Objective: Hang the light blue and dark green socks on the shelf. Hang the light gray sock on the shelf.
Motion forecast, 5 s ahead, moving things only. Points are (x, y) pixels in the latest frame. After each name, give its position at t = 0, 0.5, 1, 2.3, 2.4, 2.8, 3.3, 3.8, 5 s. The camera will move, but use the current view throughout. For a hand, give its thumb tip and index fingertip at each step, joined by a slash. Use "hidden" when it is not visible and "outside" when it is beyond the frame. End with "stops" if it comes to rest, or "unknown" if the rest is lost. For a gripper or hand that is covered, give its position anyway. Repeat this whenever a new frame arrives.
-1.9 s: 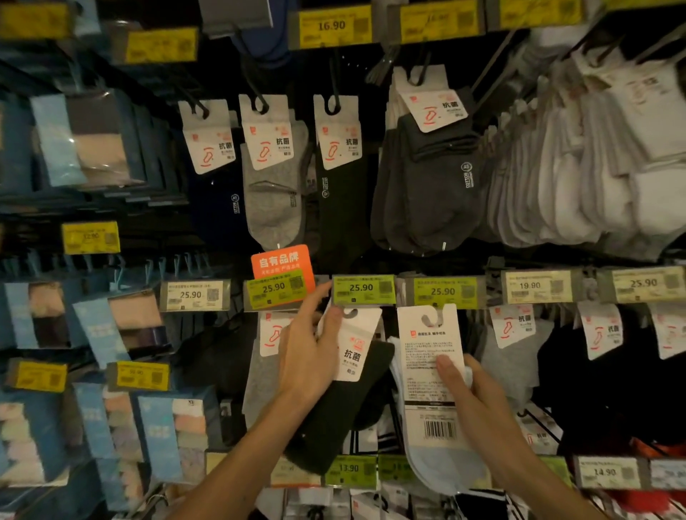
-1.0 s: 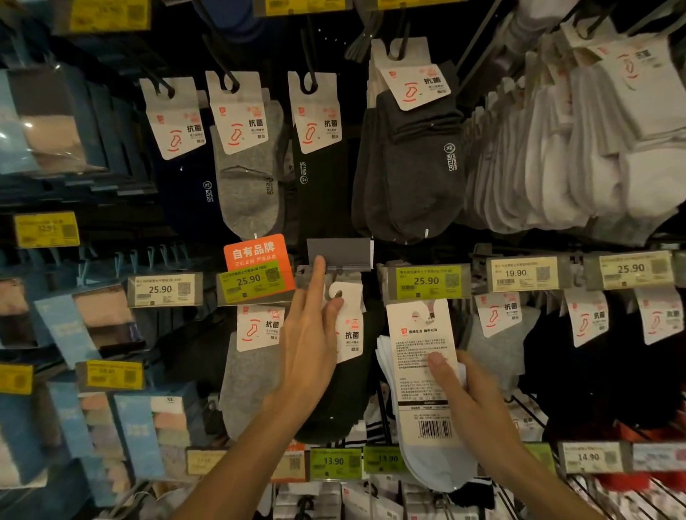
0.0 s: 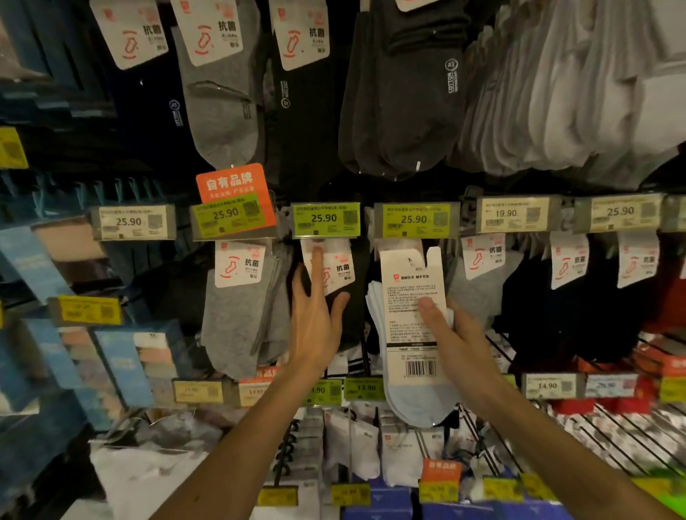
light blue socks: (415, 338) (505, 408) outside outside outside outside outside outside hidden
left hand: (344, 290)/(317, 247) (526, 387)/(493, 342) outside outside outside outside outside outside outside
right hand: (423, 301)/(406, 304) (497, 385)/(490, 363) outside outside outside outside outside outside outside

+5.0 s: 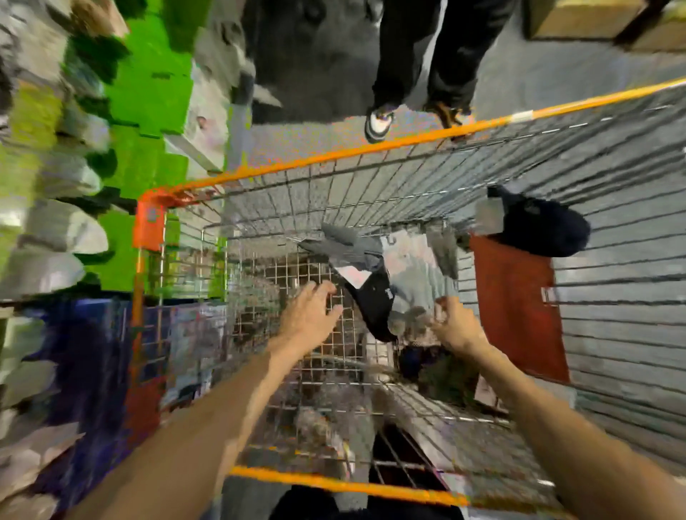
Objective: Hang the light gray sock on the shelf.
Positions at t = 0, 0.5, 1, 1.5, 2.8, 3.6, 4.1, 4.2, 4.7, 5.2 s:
bunch of light gray socks: (418, 281) (423, 280) (421, 280) (408, 296) hidden hidden hidden hidden hidden hidden
left hand: (341, 305)/(335, 293) (406, 267)/(392, 257) (411, 266)/(396, 262) (406, 267)/(381, 267) unknown
right hand: (423, 317)/(440, 306) (426, 269)/(441, 284) (412, 270)/(433, 274) (412, 251)/(424, 260) unknown

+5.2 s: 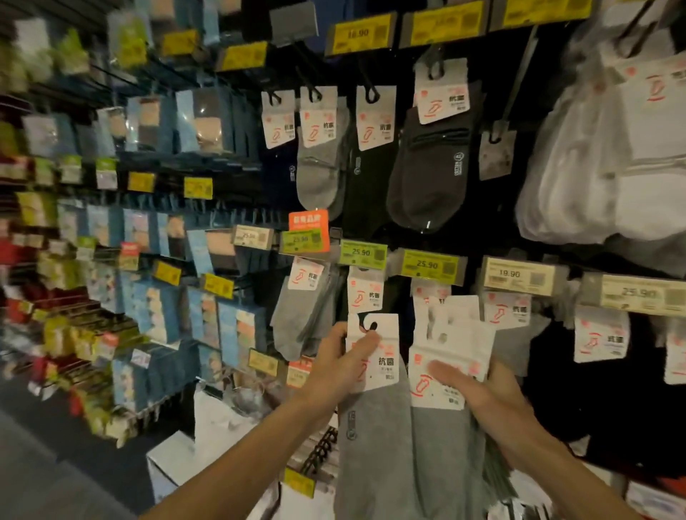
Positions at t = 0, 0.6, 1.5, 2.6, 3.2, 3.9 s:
bunch of light gray socks: (450, 429) (370, 384) (322, 386) (308, 347) (304, 352) (301, 329)
light gray socks: (375, 429) (292, 392) (266, 374) (275, 312) (290, 309) (249, 308)
left hand: (376, 335)/(372, 331) (318, 318)/(309, 310) (288, 321)/(293, 294) (308, 273)/(292, 235) (316, 268)/(301, 235) (272, 259)/(293, 268)
right hand: (430, 372)/(435, 352) (359, 340)/(377, 312) (323, 348)/(344, 323) (298, 325)/(333, 300) (297, 315)/(336, 294) (296, 296)/(322, 270)

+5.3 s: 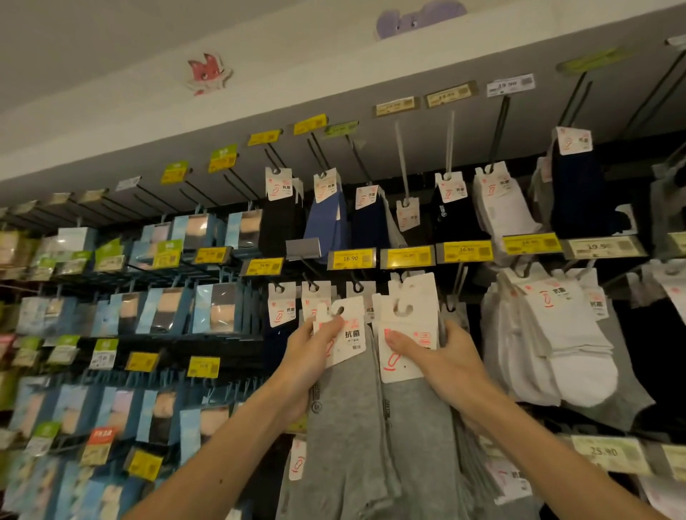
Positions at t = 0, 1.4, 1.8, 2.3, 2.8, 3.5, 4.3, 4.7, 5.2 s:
bunch of light gray socks: (423, 413) (355, 362) (356, 363) (346, 349) (353, 350) (345, 351) (339, 367) (341, 355) (345, 349)
light gray socks: (345, 413) (305, 356) (306, 365) (301, 337) (305, 346) (307, 347) (295, 304) hidden hidden
light gray socks: hidden hidden hidden hidden hidden hidden (325, 366) (315, 356) (305, 347)
left hand: (342, 319)/(344, 320) (315, 298)/(314, 292) (317, 311)/(314, 305) (306, 285)/(301, 268) (313, 294)/(310, 283) (307, 286)/(305, 273) (332, 325)/(322, 302) (314, 313)/(308, 304) (305, 295)/(304, 281)
right hand: (385, 339)/(406, 323) (339, 308)/(357, 297) (341, 315)/(356, 301) (331, 314)/(350, 300) (337, 314)/(352, 302) (327, 316)/(346, 304) (325, 308)/(337, 302) (321, 314)/(330, 309) (334, 310)/(348, 304)

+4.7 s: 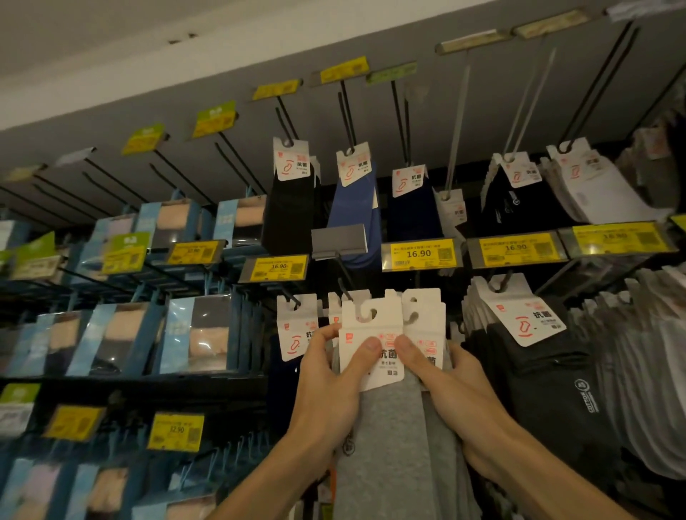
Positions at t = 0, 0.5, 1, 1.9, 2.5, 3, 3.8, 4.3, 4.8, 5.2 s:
bunch of light gray socks: (439, 418) (429, 401) (425, 411) (432, 445) (431, 463) (428, 438) (435, 433) (442, 440) (408, 453) (421, 406)
light gray socks: (381, 418) (349, 396) (342, 389) (349, 401) hidden hidden hidden hidden hidden hidden
light gray socks: hidden hidden hidden (407, 457) (356, 460) (336, 400) (349, 386) (356, 390) hidden hidden
light gray socks: hidden hidden hidden hidden hidden hidden hidden hidden (386, 459) (361, 432)
left hand: (377, 340)/(358, 324) (346, 311)/(342, 290) (345, 301)/(341, 276) (385, 337)/(385, 331) (360, 353)/(347, 339) (340, 314)/(337, 292) (358, 315)/(340, 287) (352, 329)/(352, 311) (388, 380)/(366, 337) (357, 354)/(340, 320)
right hand: (399, 343)/(398, 332) (406, 334)/(421, 325) (405, 335)/(422, 324) (393, 342)/(409, 332) (391, 352)/(391, 346) (404, 340)/(409, 328) (408, 338)/(412, 331) (415, 340)/(418, 333) (377, 346)/(379, 337) (411, 333)/(407, 325)

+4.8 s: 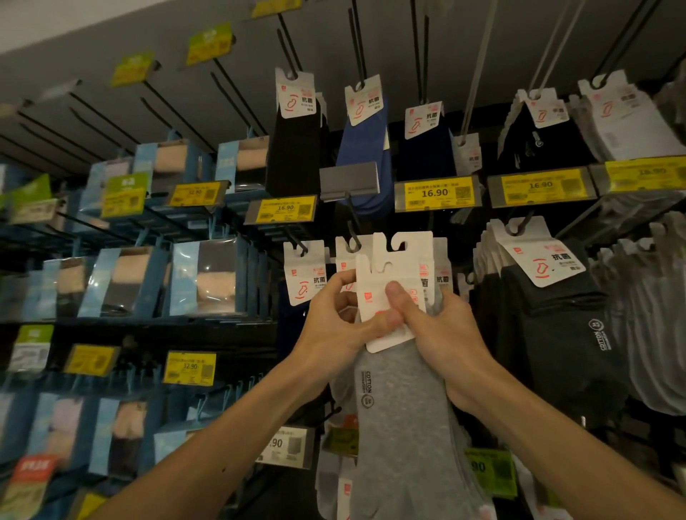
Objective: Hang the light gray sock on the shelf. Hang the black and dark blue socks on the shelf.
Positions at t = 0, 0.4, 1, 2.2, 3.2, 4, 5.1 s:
bunch of light gray socks: (418, 386) (431, 345) (441, 337) (384, 340) (355, 334) (361, 325) hidden
light gray socks: (397, 391) (371, 369) (360, 338) (335, 360) hidden hidden hidden
left hand: (401, 318)/(378, 279) (368, 296)/(350, 264) (364, 259)/(354, 226) (357, 253)/(350, 232) (343, 253)/(333, 230) (357, 309)/(345, 274) unknown
right hand: (390, 286)/(391, 278) (425, 274)/(420, 267) (434, 270)/(430, 270) (378, 268)/(396, 237) (352, 267)/(367, 230) (363, 329)/(379, 276) unknown

